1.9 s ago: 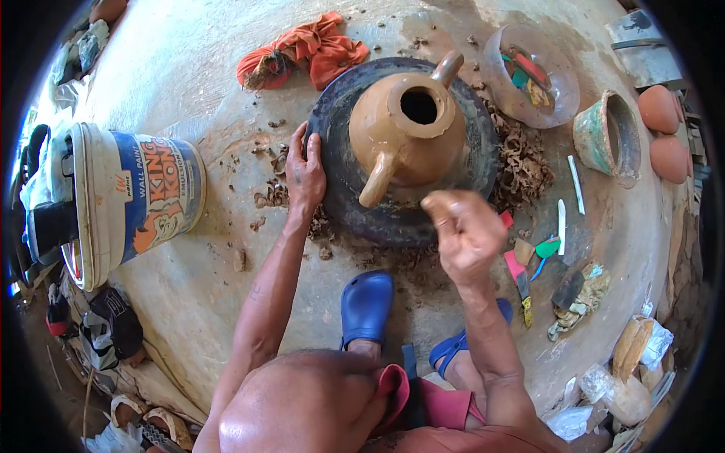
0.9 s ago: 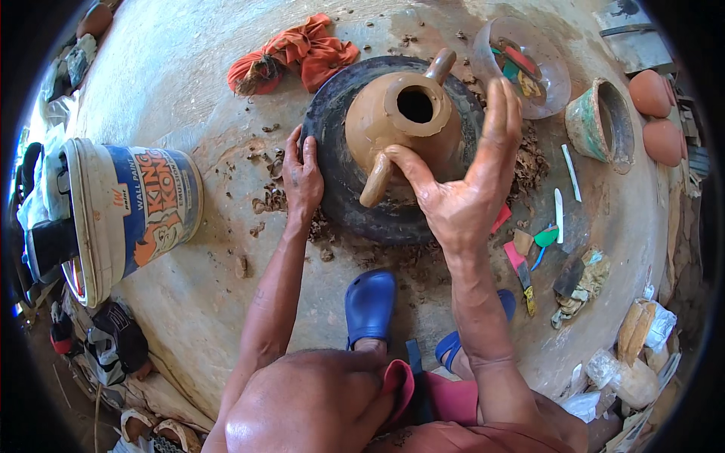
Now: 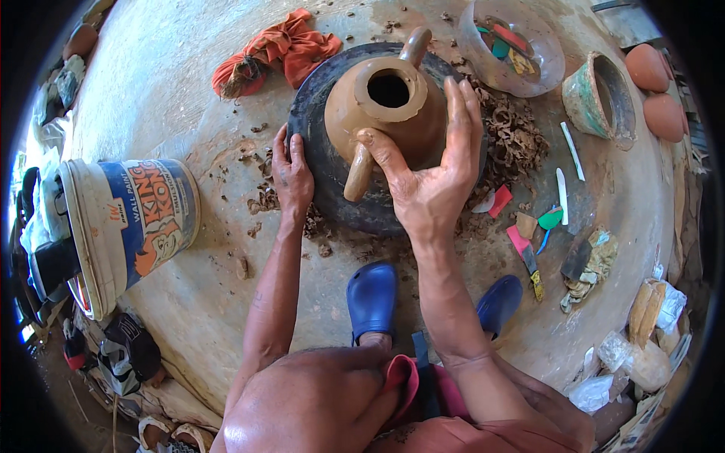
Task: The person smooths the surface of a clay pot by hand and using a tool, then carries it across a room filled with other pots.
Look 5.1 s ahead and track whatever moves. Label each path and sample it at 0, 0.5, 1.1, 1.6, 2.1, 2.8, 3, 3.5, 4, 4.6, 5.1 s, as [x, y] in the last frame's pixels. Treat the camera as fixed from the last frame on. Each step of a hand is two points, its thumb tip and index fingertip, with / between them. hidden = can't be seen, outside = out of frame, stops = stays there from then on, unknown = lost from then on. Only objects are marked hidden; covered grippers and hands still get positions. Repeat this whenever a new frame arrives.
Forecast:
brown two-handled clay pot: [385, 116] [385, 116] [388, 113] [393, 111] [404, 112] [392, 111] stops
round black pottery wheel: [385, 142] [386, 141] [387, 140] [384, 140] [396, 141] [393, 140] [397, 134] [399, 134] [391, 140] [386, 140] [385, 138]
left hand: [294, 134]/[288, 125] [294, 134]/[288, 124] [294, 122]/[291, 112] [302, 136]/[291, 122] [308, 132]/[294, 103] [323, 113]/[302, 96] [328, 107]/[306, 89] [321, 111]/[304, 94] [315, 115]/[300, 96] [308, 121]/[293, 99] [302, 117]/[290, 101]
right hand: [367, 136]/[452, 81] [397, 174]/[476, 130] [433, 163]/[470, 128] [432, 80]/[474, 64] [488, 126]/[514, 106] [463, 104]/[456, 88] [476, 97]/[471, 79] [467, 98]/[473, 91] [474, 119]/[484, 94] [448, 93]/[480, 80] [504, 91]/[507, 92]

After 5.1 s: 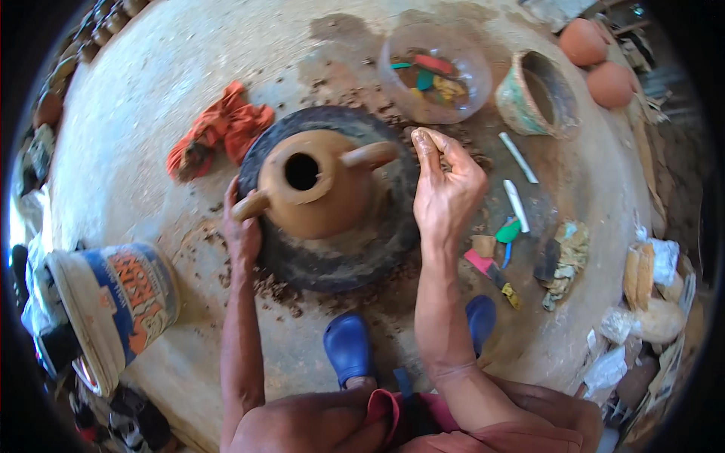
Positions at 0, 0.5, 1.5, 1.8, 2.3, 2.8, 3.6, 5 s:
round black pottery wheel: [331, 198] [322, 210] [329, 201] stops
left hand: [251, 194]/[239, 179] [246, 221]/[235, 204] [257, 196]/[242, 187] [256, 198]/[241, 187] [254, 204]/[242, 187] [253, 208]/[242, 193] [252, 204]/[245, 191] [248, 202]/[245, 191]
right hand: [418, 135]/[423, 134] [541, 108]/[534, 103] [393, 146]/[401, 136] [381, 187]/[383, 164] [382, 166]/[392, 152] [374, 159]/[371, 148] [372, 158]/[376, 145] [377, 154]/[386, 133]

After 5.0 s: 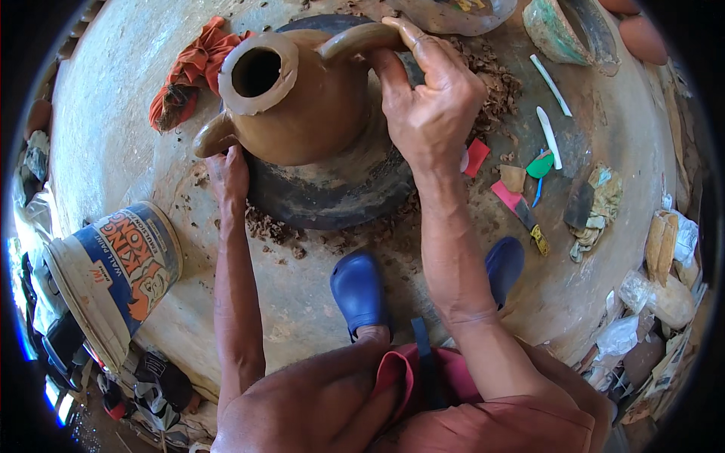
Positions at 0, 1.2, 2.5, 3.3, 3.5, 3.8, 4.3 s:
left hand: [235, 137]/[232, 126] [236, 128]/[232, 122] [238, 124]/[234, 117] [236, 122]/[231, 110] stops
right hand: [373, 53]/[383, 26] [383, 72]/[385, 66] [344, 51]/[391, 21] [385, 52]/[387, 33] [384, 63]/[382, 40] [372, 63]/[377, 50] [381, 76]/[382, 68]

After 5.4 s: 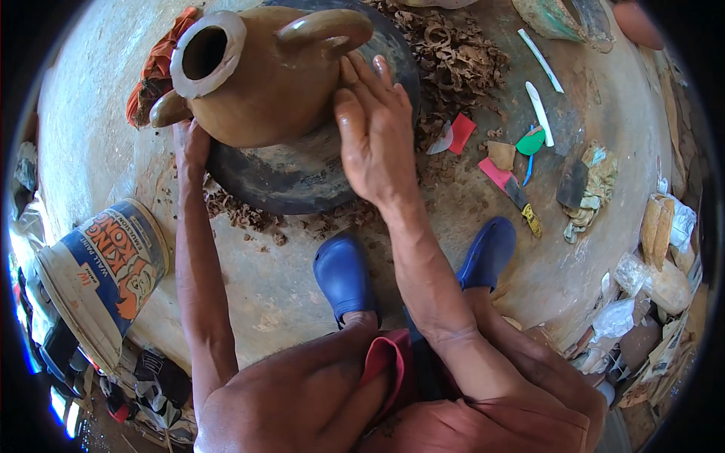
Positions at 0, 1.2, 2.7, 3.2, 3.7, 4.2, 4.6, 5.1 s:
brown two-handled clay pot: [259, 77] [259, 77] [266, 76] [267, 76] [267, 76] [267, 76] [267, 76] [277, 67]
left hand: [207, 105]/[209, 101] [214, 97]/[218, 84] [222, 90]/[215, 79] [224, 91]/[214, 81] [222, 91]/[218, 77] [217, 100]/[221, 86] [220, 94]/[223, 80] [227, 39]/[222, 37]
right hand: [345, 90]/[344, 67] [313, 44]/[362, 4] [346, 53]/[313, 34] [345, 56]/[316, 40] [336, 43]/[320, 14] [337, 42]/[390, 24] [414, 36]/[409, 37] [351, 98]/[374, 66]

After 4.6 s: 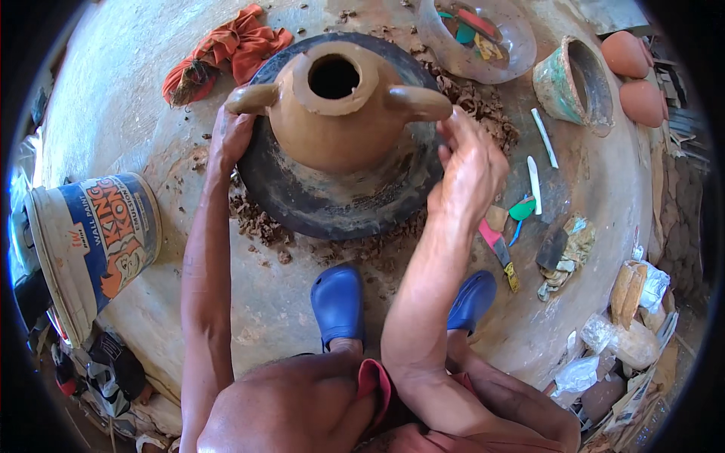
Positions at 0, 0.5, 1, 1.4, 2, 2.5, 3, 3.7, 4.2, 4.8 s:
brown two-handled clay pot: [338, 106] [346, 100] [326, 116] [317, 129] [275, 187] [267, 193] [265, 204] [250, 205] stops
left hand: [261, 101]/[266, 88] [285, 51]/[278, 46] [254, 125]/[227, 115] [293, 184]/[258, 180] [267, 137]/[248, 131] [263, 120]/[250, 111] [262, 108]/[252, 100] [267, 100]/[256, 91] stops
right hand: [463, 110]/[457, 108] [412, 151]/[435, 130] [502, 171]/[513, 196] [485, 82]/[523, 105] [295, 153]/[264, 127] [262, 133]/[245, 108] [283, 111]/[274, 92] [268, 116]/[259, 95] [263, 111]/[263, 79] [274, 116]/[288, 85]

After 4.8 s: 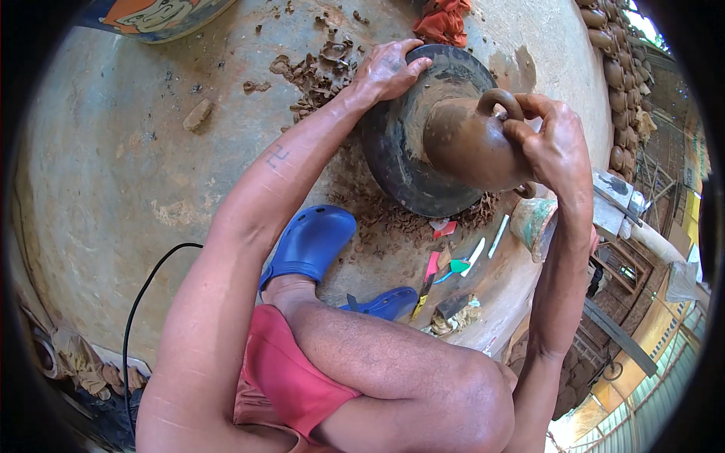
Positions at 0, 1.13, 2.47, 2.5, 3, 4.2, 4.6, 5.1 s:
brown two-handled clay pot: [479, 143] [479, 143] [489, 141] [488, 141] [484, 140] [497, 143] stops
left hand: [432, 60]/[419, 41] [427, 63]/[414, 42] [411, 73]/[395, 54] [410, 72]/[394, 52] [416, 68]/[400, 46] [401, 72]/[386, 49] [390, 87]/[373, 65] [376, 106]/[353, 83]
right hand: [503, 114]/[511, 108] [486, 169]/[502, 137] [505, 186]/[522, 149] [513, 178]/[529, 149] [505, 132]/[522, 127] [494, 153]/[519, 131] [439, 156]/[500, 147] [420, 164]/[464, 147]

